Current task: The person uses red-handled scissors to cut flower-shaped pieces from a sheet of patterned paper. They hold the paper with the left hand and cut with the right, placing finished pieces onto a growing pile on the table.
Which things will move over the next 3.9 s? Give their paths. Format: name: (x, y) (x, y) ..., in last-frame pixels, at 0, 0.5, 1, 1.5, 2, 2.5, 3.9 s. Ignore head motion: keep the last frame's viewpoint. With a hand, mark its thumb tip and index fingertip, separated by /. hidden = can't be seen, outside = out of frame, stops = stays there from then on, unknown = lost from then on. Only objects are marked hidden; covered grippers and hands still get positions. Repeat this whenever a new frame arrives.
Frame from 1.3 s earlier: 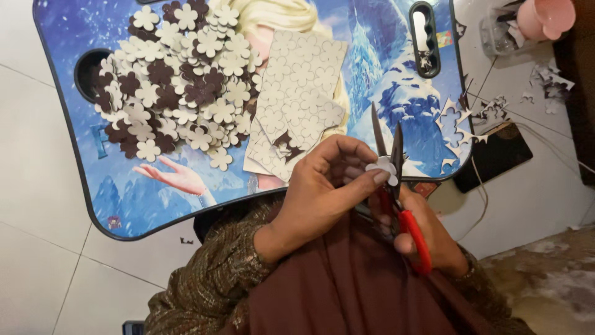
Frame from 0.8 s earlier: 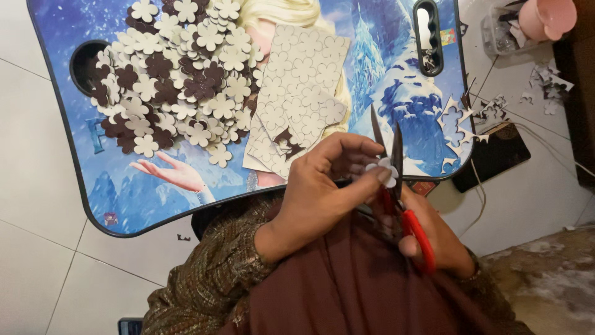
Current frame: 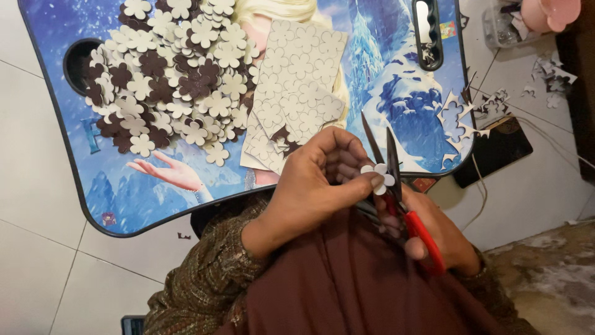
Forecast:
red-handled scissors: (394, 197) (392, 198) (391, 194) (419, 137) (407, 128) (414, 123) (421, 132)
white paper flower cutout: (378, 179) (367, 178) (361, 177) (334, 120) (274, 103) hidden hidden
left hand: (373, 180)/(362, 155) (361, 178)/(344, 147) (360, 177)/(343, 147) (319, 134)/(299, 115) (269, 120)/(244, 100) (313, 141)/(293, 107) (290, 127)/(279, 100)
right hand: (424, 245)/(374, 202) (420, 248)/(381, 210) (409, 248)/(401, 221) (391, 168)/(432, 161) (388, 154)/(429, 152) (397, 145)/(435, 136) (406, 157)/(435, 157)

